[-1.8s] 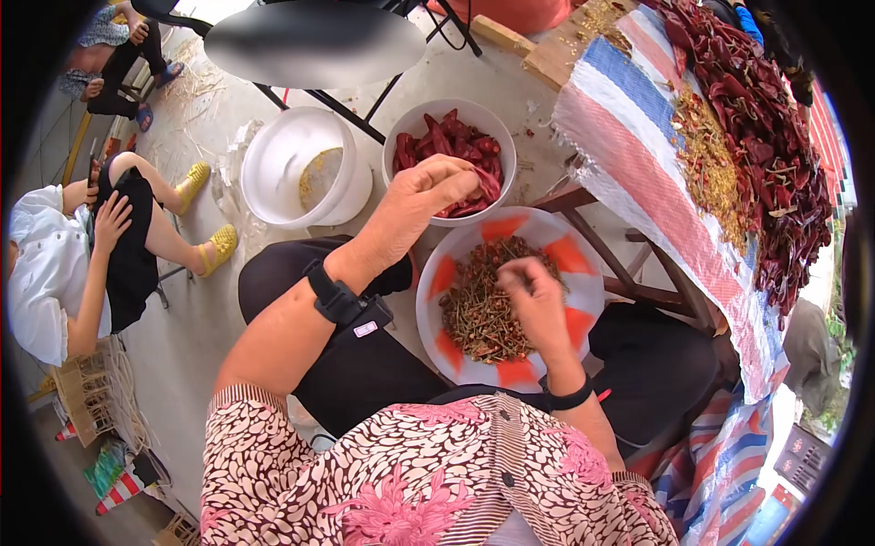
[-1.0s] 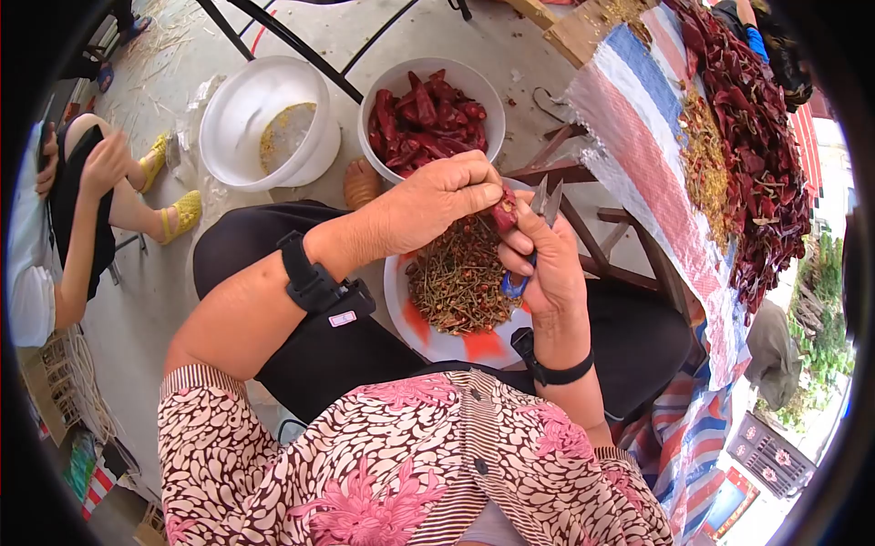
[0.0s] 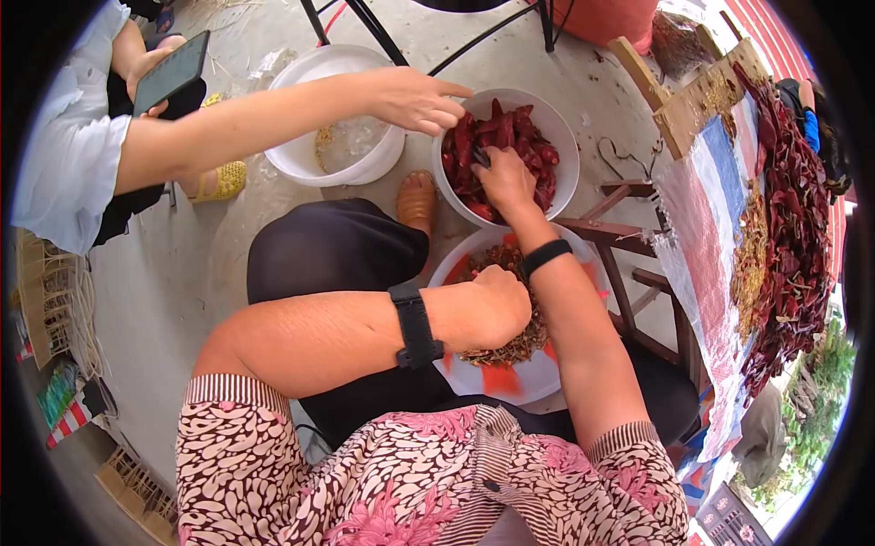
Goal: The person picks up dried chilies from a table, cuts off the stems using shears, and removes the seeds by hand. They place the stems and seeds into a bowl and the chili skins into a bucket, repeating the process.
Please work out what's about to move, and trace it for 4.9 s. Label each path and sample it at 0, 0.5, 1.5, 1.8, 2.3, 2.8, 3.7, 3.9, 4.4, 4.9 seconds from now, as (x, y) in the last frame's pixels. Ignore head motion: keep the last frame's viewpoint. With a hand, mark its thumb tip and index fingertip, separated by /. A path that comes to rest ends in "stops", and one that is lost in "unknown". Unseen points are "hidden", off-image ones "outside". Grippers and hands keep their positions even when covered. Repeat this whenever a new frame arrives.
small shears with blue handles: (483, 158) (503, 172) (494, 165) (472, 197) (534, 126) (521, 146) (488, 199) (537, 126) (565, 142) (620, 179)
dried red chili: (506, 277) (477, 272) (485, 276) (487, 277) (484, 278) (483, 281) (482, 280) (481, 282) (481, 276) hidden
left hand: (489, 325)/(490, 319) (487, 327)/(490, 319) (464, 339)/(492, 329) (486, 336)/(498, 328) (465, 345)/(494, 331) (472, 347)/(493, 331) (479, 343)/(493, 332) (480, 345)/(493, 335) (462, 344)/(492, 325) (526, 194)/(528, 177)
right hand: (477, 170)/(486, 153) (481, 183)/(493, 167) (493, 173)/(493, 151) (479, 206)/(474, 187) (532, 130)/(539, 124) (486, 112)/(487, 120) (493, 197)/(478, 172) (542, 131)/(546, 123) (511, 122)/(523, 121) (580, 163)/(590, 145)

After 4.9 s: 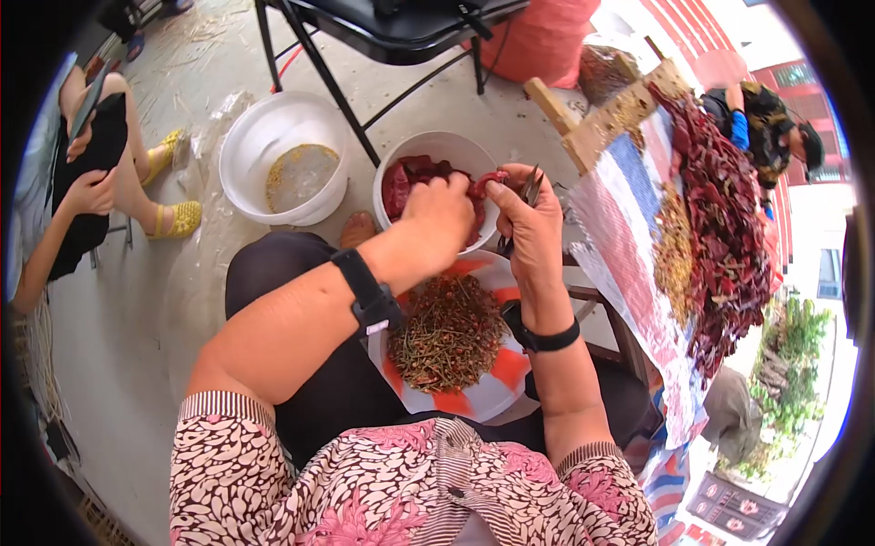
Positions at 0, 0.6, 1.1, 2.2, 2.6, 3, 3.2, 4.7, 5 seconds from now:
small shears with blue handles: (528, 195) (643, 284) (637, 301) (629, 304) (627, 305) (618, 306) (609, 302) (545, 352) (545, 345)
dried red chili: (488, 183) (600, 264) (617, 285) (615, 289) (611, 293) (599, 299) (590, 296) (503, 193) hidden
left hand: (454, 220)/(455, 205) (600, 254)/(608, 249) (620, 274)/(624, 269) (618, 282)/(616, 278) (614, 290)/(613, 282) (607, 296)/(604, 286) (597, 295)/(595, 284) (499, 192)/(501, 180) (528, 229)/(523, 217)
right hand: (493, 186)/(502, 171) (630, 281)/(625, 262) (622, 305)/(632, 279) (622, 308)/(624, 293) (619, 313)/(632, 294) (614, 316)/(616, 304) (605, 313)/(605, 306) (541, 368)/(547, 349) (542, 361)/(561, 340)

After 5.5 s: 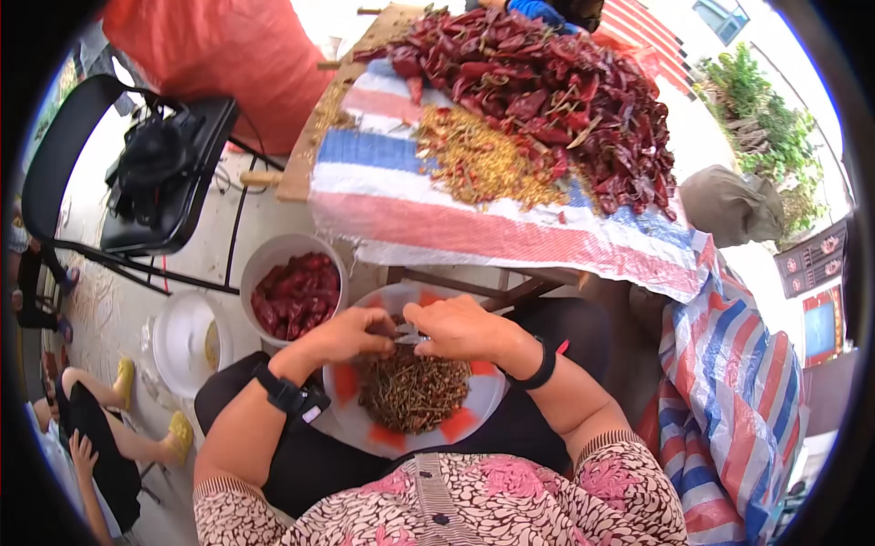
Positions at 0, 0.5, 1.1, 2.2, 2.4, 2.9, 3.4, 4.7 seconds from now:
small shears with blue handles: (409, 333) (572, 171) (499, 266) (402, 298) (402, 299) (395, 303) (395, 327) (396, 360)
dried red chili: hidden hidden (473, 231) (378, 292) (380, 295) (375, 302) (371, 307) (304, 326)
left hand: (388, 357)/(393, 350) (388, 378)/(397, 361) (413, 311)/(419, 279) (376, 286)/(384, 279) (380, 292)/(388, 284) (378, 306)/(380, 305) (369, 310)/(376, 310) (300, 333)/(305, 331)
right hand: (421, 352)/(423, 322) (560, 180)/(577, 178) (490, 226)/(478, 232) (397, 299)/(404, 296) (398, 300)/(403, 299) (388, 309)/(393, 309) (400, 305)/(389, 333) (403, 342)/(390, 365)

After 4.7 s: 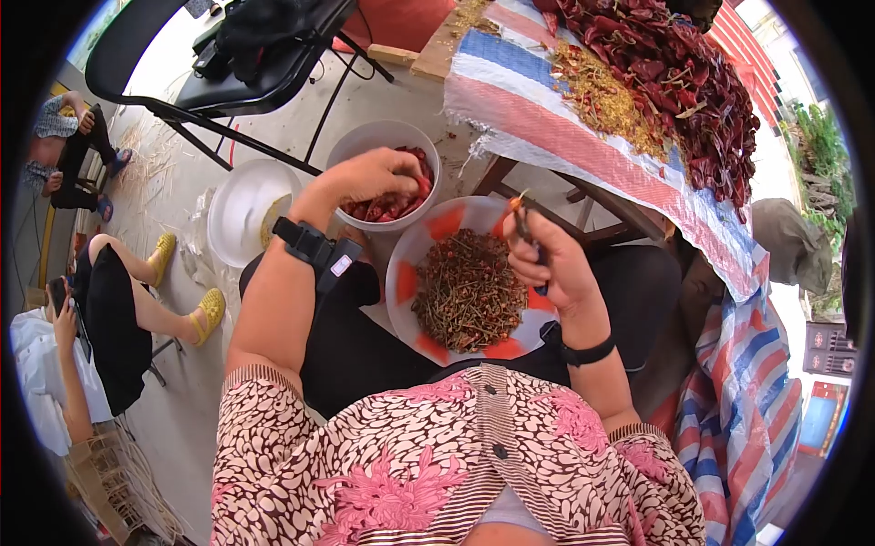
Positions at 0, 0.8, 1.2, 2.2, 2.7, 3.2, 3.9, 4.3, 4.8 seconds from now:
small shears with blue handles: (525, 229) (494, 264) (650, 171) (612, 168) (584, 166) (620, 134) (672, 95) (701, 102) (537, 175)
dried red chili: hidden hidden hidden (679, 118) (560, 143) (424, 150) hidden hidden hidden
dried red chili: hidden hidden hidden hidden hidden hidden (655, 92) (677, 99) (500, 156)
left hand: (413, 191)/(416, 192) (472, 247)/(473, 242) (451, 275)/(466, 254) (490, 233)/(500, 223) (526, 176)/(538, 149) (426, 161)/(422, 148) (410, 194)/(413, 172) (422, 165)/(424, 150) (503, 154)/(518, 151)
right hand: (540, 212)/(517, 234) (495, 285)/(515, 266) (641, 181)/(650, 177) (670, 108)/(676, 112) (566, 163)/(562, 173) (601, 128)/(604, 124) (661, 106)/(673, 99) (689, 110)/(697, 112) (514, 165)/(515, 171)

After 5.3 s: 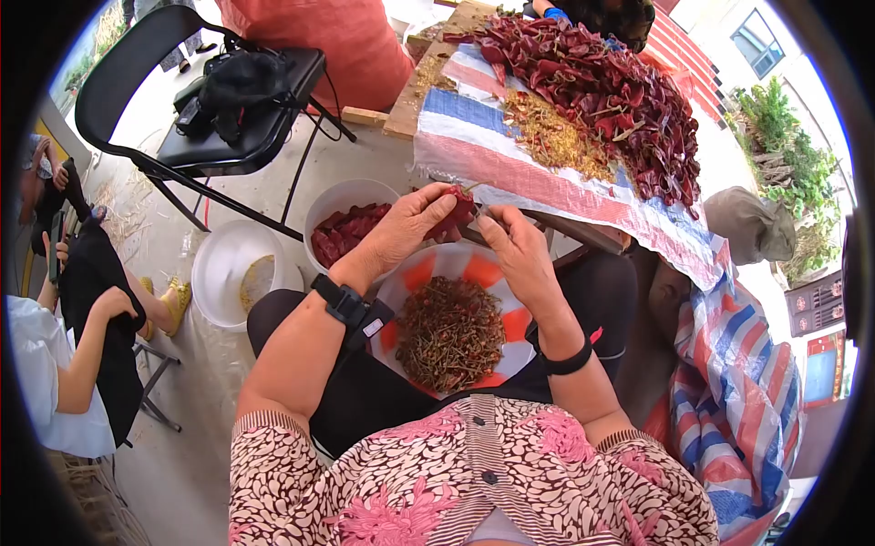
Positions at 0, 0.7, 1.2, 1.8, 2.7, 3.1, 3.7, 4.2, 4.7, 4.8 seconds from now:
small shears with blue handles: (484, 213) (491, 224) (487, 235) (504, 270) (498, 248) (492, 247) (485, 267) (496, 284) (479, 300) (475, 306)
dried red chili: (453, 213) (461, 216) (462, 232) (467, 238) (454, 245) (455, 251) (460, 263) (452, 277) (387, 227) hidden
left hand: (452, 200)/(464, 201) (460, 211)/(470, 213) (465, 228)/(470, 232) (472, 229)/(479, 239) (460, 225)/(466, 233) (466, 228)/(468, 239) (471, 251)/(472, 257) (468, 263)/(471, 270) (386, 228)/(384, 223) (379, 219)/(377, 210)
right hand: (483, 222)/(485, 219) (487, 232)/(489, 224) (485, 243)/(491, 235) (499, 240)/(484, 257) (489, 259)/(495, 244) (486, 259)/(495, 240) (495, 262)/(480, 271) (509, 265)/(487, 293) (481, 304)/(480, 309) (472, 315)/(480, 312)

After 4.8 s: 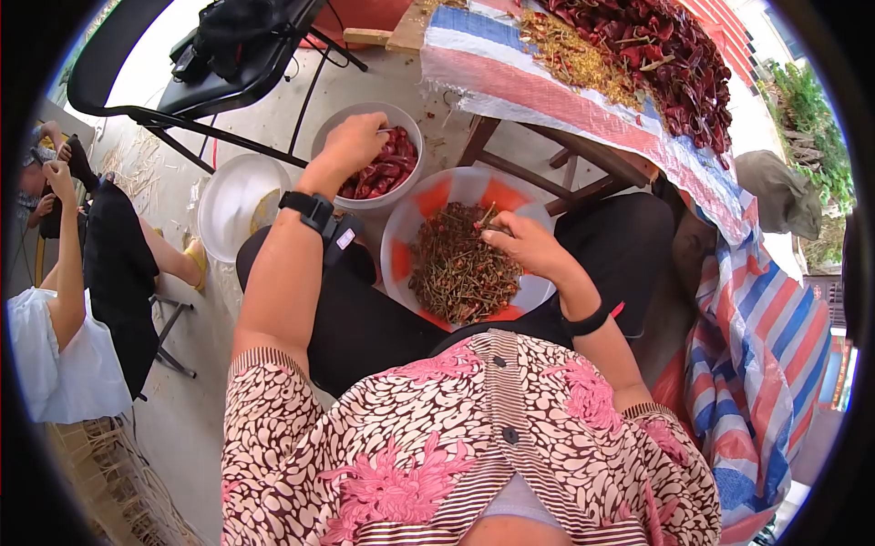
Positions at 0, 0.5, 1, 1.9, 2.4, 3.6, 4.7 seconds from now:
small shears with blue handles: (488, 227) (490, 238) (554, 161) (634, 61) (641, 121) (531, 161) hidden
dried red chili: hidden hidden hidden (633, 51) (601, 66) (487, 127) hidden
left hand: (385, 136)/(382, 128) (405, 145)/(401, 119) (415, 164)/(420, 136) (421, 170)/(427, 152) (493, 131)/(499, 99) (485, 129)/(495, 137) (418, 144)/(417, 119)
right hand: (484, 236)/(494, 234) (489, 251)/(487, 232) (492, 243)/(493, 224) (624, 63)/(634, 70) (633, 78)/(629, 89) (544, 146)/(542, 161) (611, 44)/(602, 30)

